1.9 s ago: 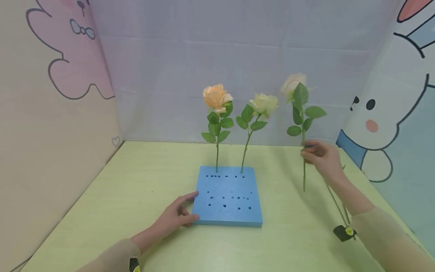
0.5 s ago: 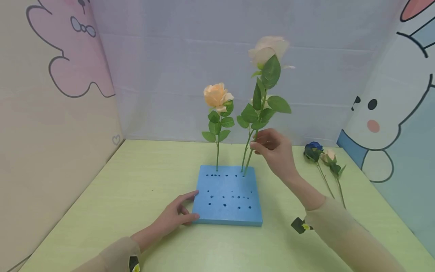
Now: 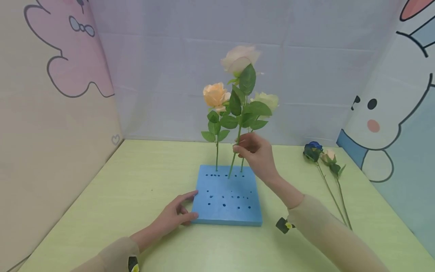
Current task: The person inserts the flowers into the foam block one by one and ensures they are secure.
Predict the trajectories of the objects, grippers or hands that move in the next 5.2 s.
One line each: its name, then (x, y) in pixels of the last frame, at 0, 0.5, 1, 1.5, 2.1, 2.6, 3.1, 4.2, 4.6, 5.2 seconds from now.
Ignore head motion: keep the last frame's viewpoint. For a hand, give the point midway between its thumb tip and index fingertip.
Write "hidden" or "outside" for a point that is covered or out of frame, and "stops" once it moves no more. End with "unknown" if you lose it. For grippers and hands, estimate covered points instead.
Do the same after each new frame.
large pale pink rose: (242, 113) (227, 118) (223, 124) (217, 128) (212, 132) (211, 133) (212, 133) stops
right hand: (234, 145) (222, 147) (215, 149) (209, 154) (204, 158) (203, 159) (204, 160) (203, 161) (204, 162) (205, 165)

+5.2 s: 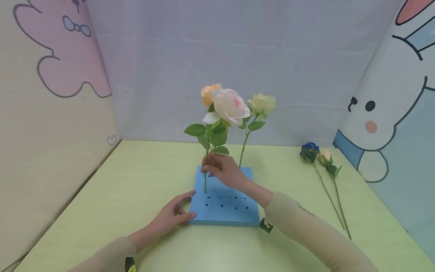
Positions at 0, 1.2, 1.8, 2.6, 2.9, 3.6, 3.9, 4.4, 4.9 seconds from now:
dark blue rose: (318, 172) (318, 172) (318, 172) (318, 172) (318, 172) (318, 172) (318, 172) (312, 171) (301, 171)
right hand: (202, 167) (218, 166) (260, 162) (303, 163) (307, 165) (313, 173) (315, 178) (313, 180) (303, 181)

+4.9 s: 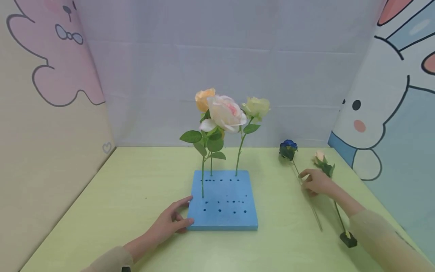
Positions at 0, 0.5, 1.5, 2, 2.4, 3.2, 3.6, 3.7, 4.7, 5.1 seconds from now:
dark blue rose: (298, 172) (288, 158) (270, 137) (256, 130) (241, 132) (229, 141) stops
right hand: (300, 182) (289, 168) (268, 152) (252, 148) (237, 149) (228, 154) (226, 155) (226, 155) (226, 160) (225, 160)

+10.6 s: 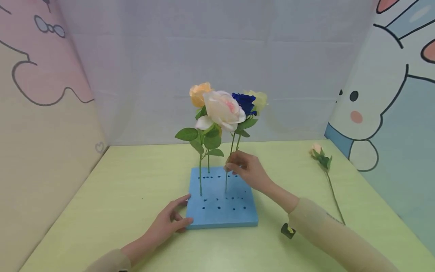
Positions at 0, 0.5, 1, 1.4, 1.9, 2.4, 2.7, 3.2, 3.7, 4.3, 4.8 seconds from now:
right hand: (226, 165) (227, 162) (255, 160) (283, 158) (311, 161) (322, 165) (327, 169) (328, 177) (327, 182) (324, 181) (321, 178)

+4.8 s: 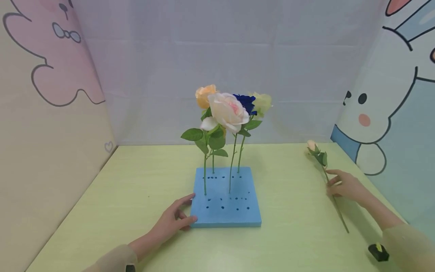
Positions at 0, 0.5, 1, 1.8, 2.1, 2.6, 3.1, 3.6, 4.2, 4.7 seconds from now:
small peach rosebud with dark leaves: (326, 174) (315, 160) (301, 144) (284, 132) (278, 130) (267, 135) (261, 138) (258, 139) (256, 139) (254, 141)
right hand: (326, 181) (313, 169) (299, 156) (280, 150) (272, 151) (259, 154) (252, 154) (250, 156) (249, 158) (248, 160)

